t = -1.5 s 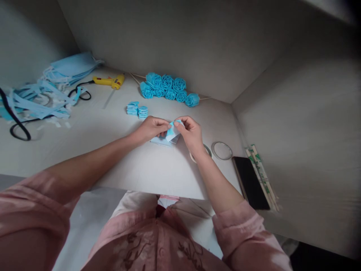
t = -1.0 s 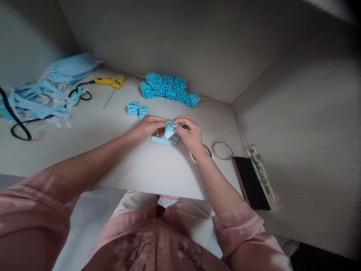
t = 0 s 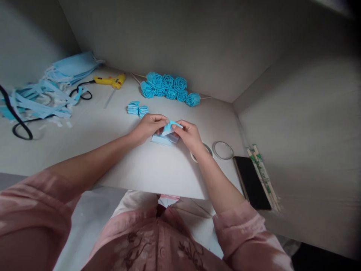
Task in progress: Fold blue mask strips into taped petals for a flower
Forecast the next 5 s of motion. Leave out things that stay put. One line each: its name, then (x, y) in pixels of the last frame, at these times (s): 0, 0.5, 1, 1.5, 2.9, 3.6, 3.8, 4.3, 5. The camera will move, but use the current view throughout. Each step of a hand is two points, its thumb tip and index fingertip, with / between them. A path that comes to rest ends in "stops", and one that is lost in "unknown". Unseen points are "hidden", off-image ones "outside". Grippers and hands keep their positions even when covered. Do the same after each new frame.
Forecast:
folded blue mask piece: (170, 127) (169, 128) (176, 122) (175, 122) (173, 122) (174, 121) (174, 122) (170, 119) (173, 119)
right hand: (171, 124)/(172, 130) (171, 126)/(171, 131) (176, 122)/(179, 129) (179, 118)/(180, 129) (175, 121)/(177, 128) (174, 122)/(176, 127) (173, 123)/(175, 128) (197, 120)/(196, 125) (190, 131)/(190, 125)

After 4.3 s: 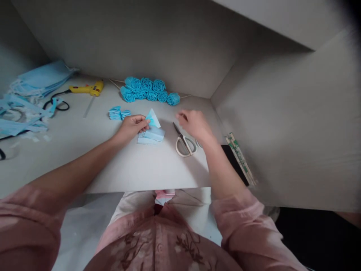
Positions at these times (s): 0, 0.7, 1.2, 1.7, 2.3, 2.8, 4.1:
left hand: (152, 122)/(148, 127) (155, 122)/(149, 128) (156, 125)/(153, 129) (157, 126)/(154, 131) (153, 120)/(150, 127) (155, 121)/(151, 129) (158, 129)/(152, 134)
right hand: (177, 118)/(178, 123) (173, 128)/(173, 123) (154, 121)/(160, 126) (155, 122)/(160, 128) (162, 125)/(155, 119) (157, 124)/(157, 125) (156, 123)/(158, 128)

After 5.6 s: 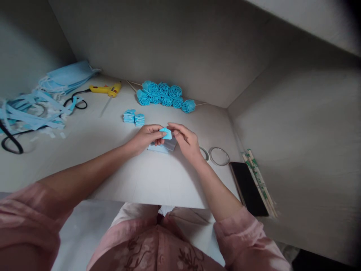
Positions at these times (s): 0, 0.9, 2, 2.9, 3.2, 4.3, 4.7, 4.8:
folded blue mask piece: (166, 133) (167, 134) (169, 135) (170, 146) (169, 144) (159, 123) (157, 121) (157, 120)
thin white tape roll: (219, 156) (219, 156) (222, 154) (187, 146) (188, 141) (174, 121) (170, 118) (169, 117)
white-handled scissors: (201, 154) (201, 154) (201, 154) (201, 154) (201, 154) (211, 141) (215, 127) (214, 123)
left hand: (169, 134)/(163, 139) (167, 130)/(164, 135) (172, 136)/(167, 137) (175, 146)/(168, 149) (172, 143)/(166, 147) (161, 121)/(157, 125) (158, 118)/(156, 123) (158, 117)/(156, 122)
right hand: (175, 131)/(167, 127) (170, 132)/(172, 136) (220, 159)/(218, 159) (194, 142)/(189, 135) (202, 138)/(196, 135) (204, 146)/(205, 135) (222, 122)/(201, 120) (215, 118)/(200, 116)

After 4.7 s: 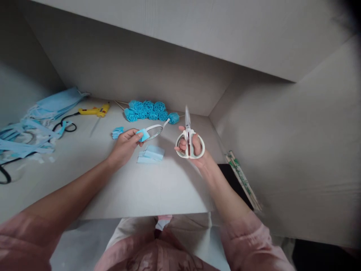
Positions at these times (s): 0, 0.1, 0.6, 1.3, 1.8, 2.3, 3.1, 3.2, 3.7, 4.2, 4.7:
folded blue mask piece: (143, 135) (143, 135) (143, 135) (149, 142) (149, 142) (143, 135) (145, 140) (144, 139) (138, 132) (146, 140) (146, 143)
white-handled scissors: (189, 137) (188, 134) (183, 139) (175, 144) (175, 143) (176, 143) (177, 143) (178, 142) (184, 139) (174, 144) (176, 143)
left hand: (143, 133)/(142, 137) (143, 133)/(142, 137) (142, 133)/(141, 138) (150, 141)/(148, 143) (150, 142)/(148, 144) (142, 133)/(140, 137) (146, 139)/(143, 142) (144, 137)/(142, 141) (140, 130)/(137, 135) (146, 139)/(143, 142) (146, 141)/(144, 145)
right hand: (195, 132)/(181, 131) (189, 129)/(179, 128) (176, 138)/(175, 132) (167, 144)/(170, 138) (166, 143)/(169, 143) unknown

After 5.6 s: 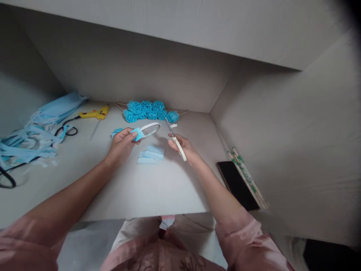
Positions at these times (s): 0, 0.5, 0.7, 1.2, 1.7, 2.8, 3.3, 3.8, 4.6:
folded blue mask piece: (137, 135) (144, 143) (147, 146) (150, 147) (150, 155) (142, 136) (147, 140) (150, 146) (143, 137)
thin white tape roll: (149, 130) (159, 139) (161, 140) (157, 141) (156, 142) (148, 131) (151, 132) (154, 139) (149, 129)
white-handled scissors: (176, 141) (184, 136) (184, 137) (178, 140) (177, 142) (183, 137) (172, 145) stops
left hand: (138, 132)/(135, 137) (144, 141)/(140, 147) (147, 144)/(146, 149) (152, 146)/(148, 151) (156, 154)/(155, 157) (142, 135)/(140, 139) (147, 140)/(145, 144) (152, 144)/(150, 148) (143, 136)/(141, 141)
right hand: (168, 140)/(168, 135) (170, 140)/(174, 127) (171, 140)/(173, 128) (167, 144)/(169, 130) (167, 143)/(169, 131) (174, 135)/(173, 129) (165, 146)/(167, 136) (163, 144)/(165, 145) (165, 143)/(167, 135)

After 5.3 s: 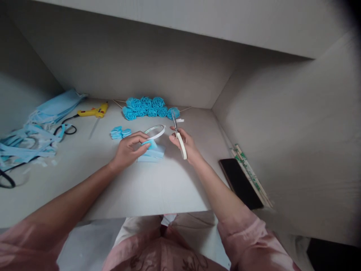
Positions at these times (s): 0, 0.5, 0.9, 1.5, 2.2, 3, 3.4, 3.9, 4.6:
folded blue mask piece: (151, 145) (152, 154) (151, 146) (148, 144) (137, 133) (149, 148) (148, 145) (137, 132) (141, 139)
thin white tape roll: (154, 133) (161, 142) (158, 137) (158, 137) (148, 126) (157, 137) (156, 134) (147, 126) (154, 137)
white-handled scissors: (179, 137) (183, 135) (182, 135) (186, 134) (178, 140) (175, 142) (175, 142) (188, 133) (188, 173)
left hand: (151, 144)/(149, 148) (156, 154)/(155, 156) (152, 145)/(148, 149) (149, 143)/(145, 148) (138, 130)/(136, 135) (152, 148)/(148, 151) (149, 144)/(146, 148) (138, 131)/(135, 135) (142, 139)/(142, 144)
right hand: (170, 136)/(171, 128) (172, 136)/(176, 129) (171, 137)/(175, 127) (175, 135)/(178, 127) (168, 138)/(171, 133) (163, 143)/(165, 142) (163, 142)/(165, 141) (179, 133)/(183, 129) (175, 149)/(175, 142)

